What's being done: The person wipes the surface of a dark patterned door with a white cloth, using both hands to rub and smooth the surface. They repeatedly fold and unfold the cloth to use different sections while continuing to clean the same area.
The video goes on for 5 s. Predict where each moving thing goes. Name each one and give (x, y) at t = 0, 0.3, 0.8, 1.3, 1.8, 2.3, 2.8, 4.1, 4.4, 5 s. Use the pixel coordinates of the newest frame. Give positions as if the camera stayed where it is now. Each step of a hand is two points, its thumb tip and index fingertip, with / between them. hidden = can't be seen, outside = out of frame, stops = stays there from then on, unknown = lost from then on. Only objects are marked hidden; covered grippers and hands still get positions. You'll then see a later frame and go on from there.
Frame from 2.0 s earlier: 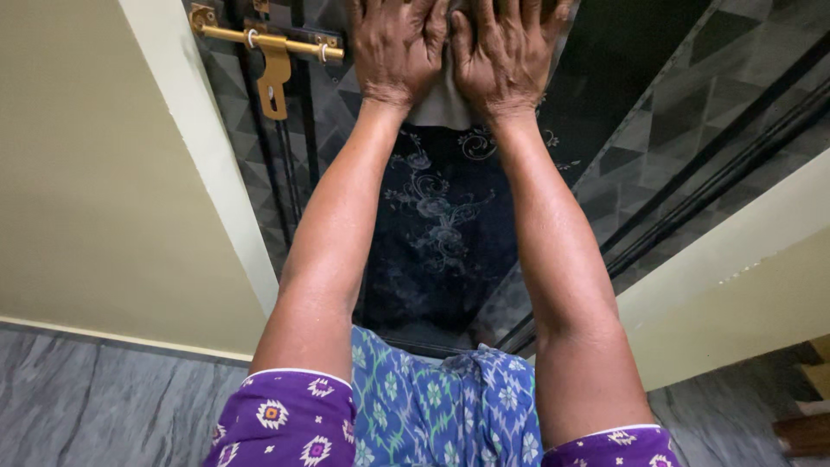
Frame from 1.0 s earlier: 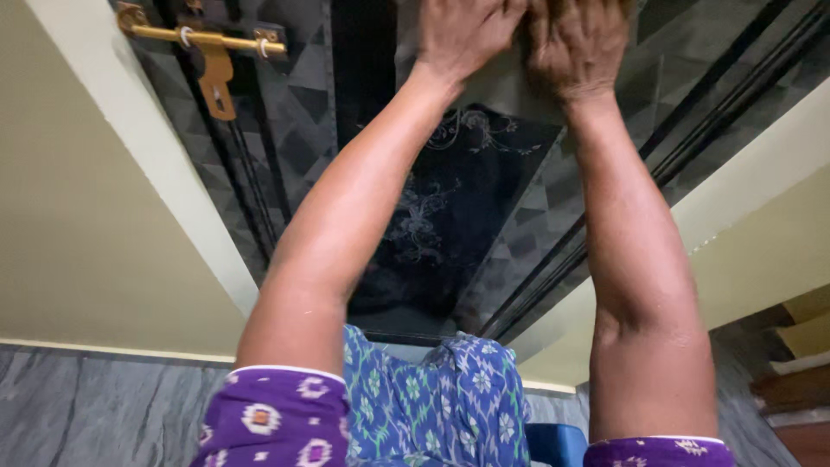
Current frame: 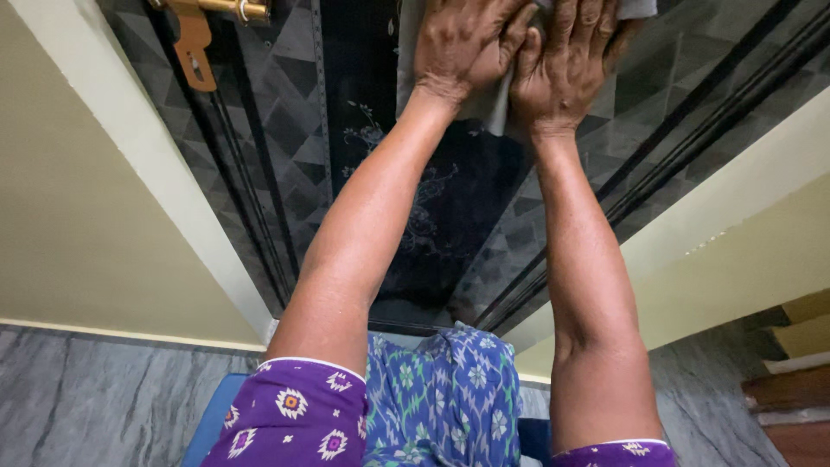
white cloth: (508, 45) (507, 51) (494, 72) (476, 141) outside (462, 0) (453, 9) (427, 92) (424, 107) (412, 133)
right hand: (537, 30)/outside (524, 53)/outside (504, 89)/(539, 43) (489, 149)/(513, 112) (481, 11)/outside unknown

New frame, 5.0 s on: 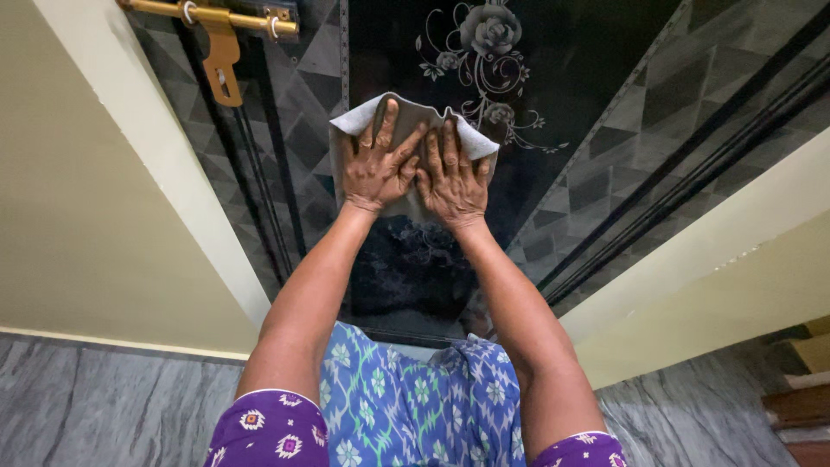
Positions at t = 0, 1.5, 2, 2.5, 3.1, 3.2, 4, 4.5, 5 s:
white cloth: (412, 156) (487, 26) outside (570, 12) (520, 136) (507, 155) (459, 189) (362, 198) (478, 232)
left hand: (417, 153)/(425, 123) (510, 17)/outside unknown
right hand: (420, 168)/(434, 130) (493, 55)/outside outside (591, 15)/outside (525, 159)/(571, 120) (515, 179)/(555, 141) (468, 210)/(496, 174) (386, 216)/(380, 180) (464, 243)/(506, 222)

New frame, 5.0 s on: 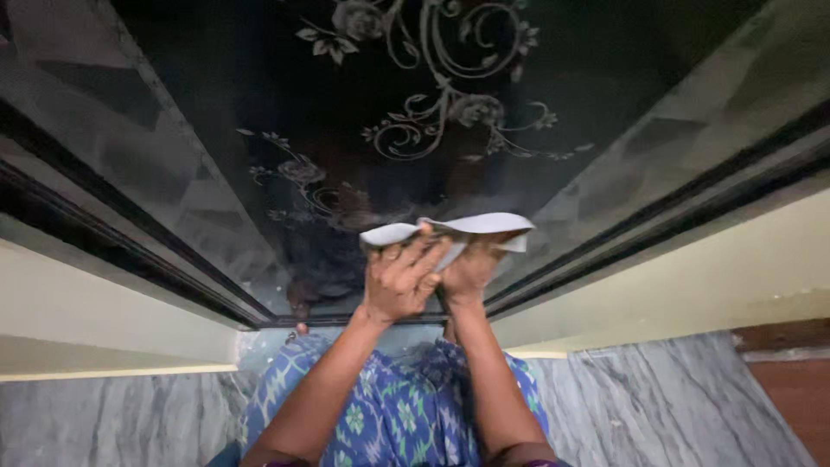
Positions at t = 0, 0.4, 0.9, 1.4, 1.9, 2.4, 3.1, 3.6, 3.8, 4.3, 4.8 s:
white cloth: (449, 243) (430, 229) (327, 205) (468, 195) (318, 198) (481, 204) (356, 186) (477, 204) (351, 186) (412, 195) (370, 184)
left hand: (437, 272)/(441, 240) (411, 259)/(409, 214) (314, 236)/(306, 175) (451, 251)/(448, 190) (317, 240)/(308, 172) (463, 266)/(453, 196) (355, 247)/(335, 161) (453, 268)/(440, 192) (348, 231)/(317, 158) (394, 252)/(380, 174) (377, 234)/(351, 165)
right hand: (432, 249)/(485, 220) (407, 264)/(475, 207) (363, 251)/(389, 191) (471, 245)/(518, 174) (345, 281)/(360, 209) (484, 258)/(533, 178) (394, 263)/(431, 185) (485, 262)/(541, 187) (369, 290)/(403, 196) (439, 270)/(503, 195) (390, 287)/(433, 192)

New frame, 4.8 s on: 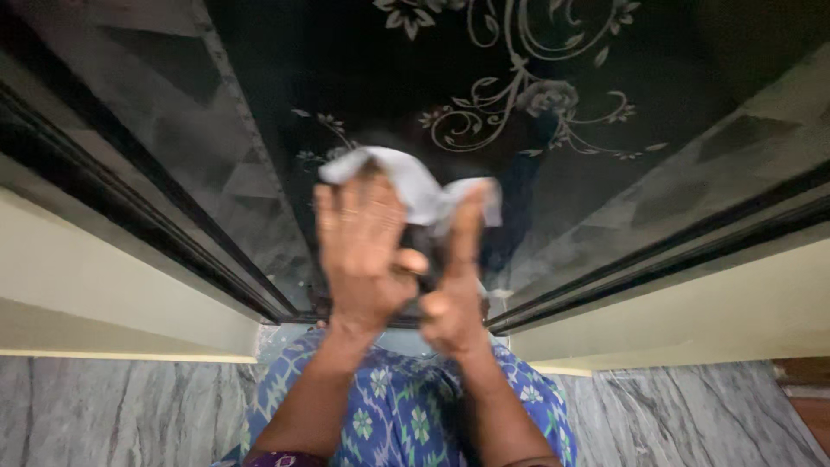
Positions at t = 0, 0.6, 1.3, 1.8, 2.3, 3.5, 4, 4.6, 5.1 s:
white cloth: (412, 195) (459, 218) (314, 204) (502, 219) (367, 209) (328, 210) (428, 232) (443, 282) (479, 271)
left hand: (419, 250)/(391, 173) (432, 271)/(412, 191) (300, 229)/(276, 159) (471, 272)/(452, 208) (352, 233)/(340, 179) (314, 219)/(291, 183) (397, 236)/(385, 214) (431, 280)/(437, 267) (455, 283)/(472, 268)
right hand: (432, 309)/(478, 205) (491, 283)/(557, 205) (351, 317)/(378, 223) (521, 266)/(597, 207) (392, 298)/(434, 216) (349, 301)/(373, 217) (436, 268)/(490, 205) (463, 277)/(458, 260) (489, 278)/(495, 262)

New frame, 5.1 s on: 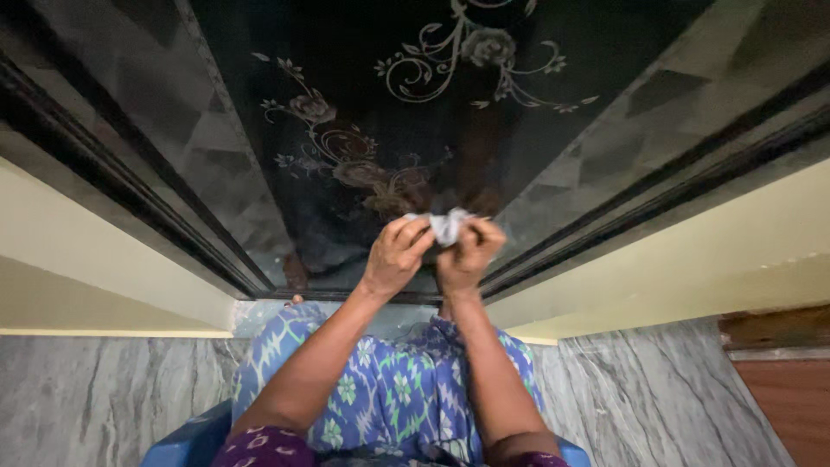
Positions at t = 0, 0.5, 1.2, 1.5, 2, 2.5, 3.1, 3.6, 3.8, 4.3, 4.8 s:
white cloth: (441, 233) (350, 216) (315, 257) (374, 168) (424, 231) (576, 133) (456, 202) (229, 146) (208, 155) (190, 151) (360, 202)
left hand: (418, 245)/(432, 229) (313, 199)/(316, 188) (279, 249)/(276, 239) (312, 191)/(305, 160) (389, 255)/(394, 227) (522, 180)/(539, 136) (422, 236)/(417, 201) (219, 215)/(175, 180) (188, 215)/(155, 178) (191, 233)/(153, 182) (325, 253)/(307, 214)
right hand: (451, 241)/(456, 224) (384, 211)/(375, 190) (348, 268)/(326, 248) (410, 186)/(409, 154) (440, 260)/(437, 230) (551, 177)/(586, 134) (456, 237)/(484, 201) (233, 211)/(184, 139) (198, 193)/(147, 135) (178, 193)/(134, 140) (389, 234)/(353, 183)

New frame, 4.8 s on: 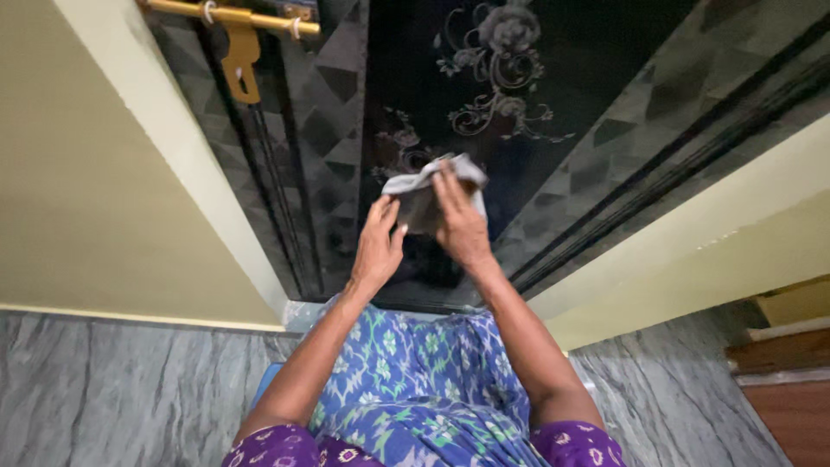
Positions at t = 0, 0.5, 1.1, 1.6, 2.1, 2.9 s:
white cloth: (432, 192) (455, 223) (467, 279) (458, 257) (481, 261) (464, 272)
left hand: (402, 227)/(394, 200) (415, 210)/(415, 188) (444, 252)/(443, 236) (443, 245)/(440, 230) (416, 216)/(421, 199) (407, 246)/(416, 233)
right hand: (449, 214)/(434, 175) (499, 217)/(498, 200) (474, 255)/(482, 244) (492, 225)/(490, 224) (509, 217)/(503, 215) (528, 229)/(529, 229)

